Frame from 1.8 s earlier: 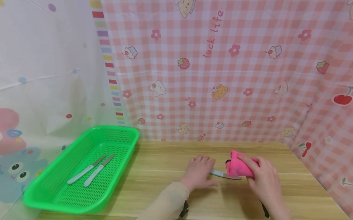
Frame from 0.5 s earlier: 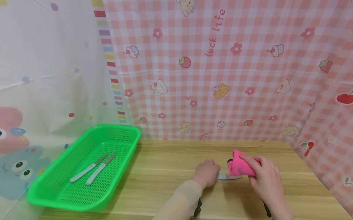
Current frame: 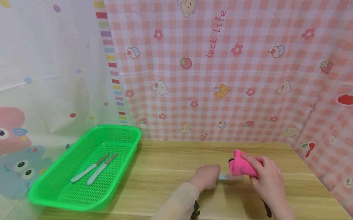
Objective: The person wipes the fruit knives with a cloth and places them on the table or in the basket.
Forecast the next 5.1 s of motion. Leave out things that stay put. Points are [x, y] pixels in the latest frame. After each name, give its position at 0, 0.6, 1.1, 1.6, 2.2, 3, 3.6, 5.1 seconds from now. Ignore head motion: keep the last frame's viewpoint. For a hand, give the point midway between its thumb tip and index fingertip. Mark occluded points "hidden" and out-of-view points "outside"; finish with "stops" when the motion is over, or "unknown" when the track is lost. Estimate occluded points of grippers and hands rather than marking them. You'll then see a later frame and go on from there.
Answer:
fruit knife with light blue handle: [223, 177] [212, 162] [204, 157] [199, 156] [196, 168] [195, 167] [192, 165] [192, 167]
pink cloth with black trim: [243, 164] [237, 165] [232, 167] [226, 168] [215, 165] [215, 161] [223, 157] [208, 168]
left hand: [213, 175] [205, 163] [199, 159] [196, 158] [194, 167] [193, 169] [190, 167] [188, 168]
right hand: [243, 162] [238, 162] [232, 164] [225, 164] [214, 161] [213, 157] [220, 153] [208, 163]

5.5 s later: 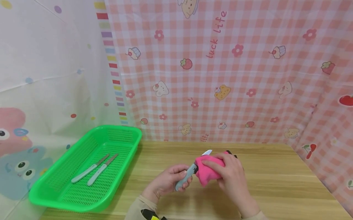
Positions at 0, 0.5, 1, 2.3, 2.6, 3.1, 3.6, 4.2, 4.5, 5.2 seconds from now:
fruit knife with light blue handle: [192, 169] [192, 170] [191, 169] [188, 168] [189, 169] [190, 170] [189, 171] [186, 166] [185, 161] [184, 157]
pink cloth with black trim: [210, 169] [216, 165] [220, 162] [206, 170] [204, 172] [209, 168] [218, 163] [222, 161] [222, 161] [225, 160]
left hand: [189, 169] [190, 170] [189, 170] [185, 168] [186, 169] [188, 171] [187, 171] [184, 167] [184, 163] [180, 157]
right hand: [209, 164] [215, 160] [219, 158] [206, 166] [203, 167] [208, 163] [217, 160] [221, 158] stops

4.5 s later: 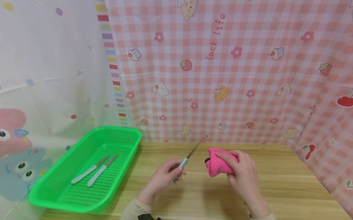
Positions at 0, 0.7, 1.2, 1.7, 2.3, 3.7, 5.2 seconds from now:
pink cloth with black trim: [222, 162] [224, 161] [215, 166] [208, 171] [214, 167] [217, 165] [219, 164]
left hand: [184, 164] [180, 157] [183, 156] [186, 158] stops
right hand: [221, 159] [222, 157] [214, 161] [208, 165] [214, 162] [216, 160] [218, 160]

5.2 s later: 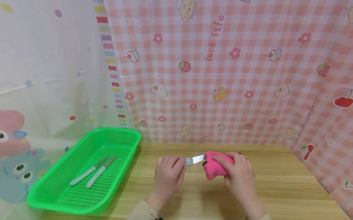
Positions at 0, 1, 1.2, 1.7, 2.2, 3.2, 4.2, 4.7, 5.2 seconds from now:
fruit knife with light blue handle: [188, 162] [186, 160] [188, 161] [190, 161] [191, 163] [187, 162] [157, 145] [130, 138] [110, 145]
pink cloth with black trim: [218, 165] [222, 162] [215, 165] [207, 171] [207, 171] [223, 162] [227, 161] [228, 161] [239, 166]
left hand: [185, 160] [184, 158] [186, 158] [188, 160] [189, 160] [184, 160] [157, 145] [132, 139] [113, 144]
right hand: [217, 161] [220, 158] [214, 161] [207, 166] [207, 165] [222, 159] unknown

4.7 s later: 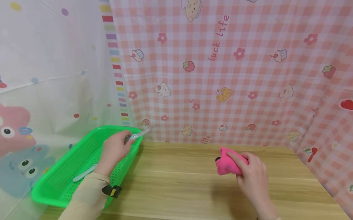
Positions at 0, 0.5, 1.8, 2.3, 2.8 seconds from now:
fruit knife with light blue handle: [133, 137] [113, 143] hidden [114, 170] [113, 172]
pink cloth with black trim: [231, 162] [241, 167] [240, 169] [235, 168] hidden
left hand: [135, 138] [116, 143] unknown
right hand: [230, 159] [241, 164] [239, 166] [234, 165] unknown

